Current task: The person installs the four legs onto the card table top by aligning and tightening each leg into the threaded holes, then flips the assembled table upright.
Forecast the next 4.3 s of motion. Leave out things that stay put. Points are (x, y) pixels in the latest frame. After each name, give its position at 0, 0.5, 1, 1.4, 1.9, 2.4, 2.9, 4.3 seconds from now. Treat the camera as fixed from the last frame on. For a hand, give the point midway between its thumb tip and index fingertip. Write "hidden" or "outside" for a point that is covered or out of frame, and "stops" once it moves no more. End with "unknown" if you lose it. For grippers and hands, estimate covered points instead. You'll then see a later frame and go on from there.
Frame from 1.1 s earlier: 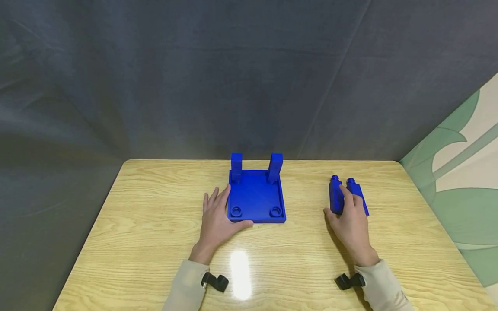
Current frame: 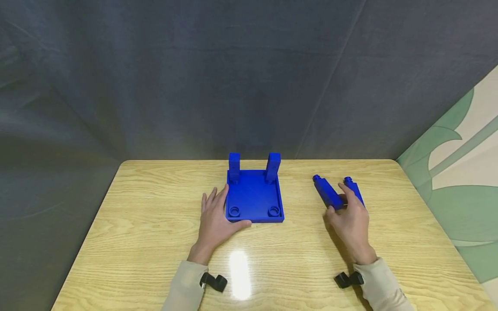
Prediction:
blue table leg: (328, 193) (331, 192) (332, 195) (329, 195) (301, 187) (272, 181) (250, 184) (234, 199)
right hand: (341, 196) (348, 192) (347, 191) (343, 187) (309, 175) (276, 171) (253, 171) (234, 189)

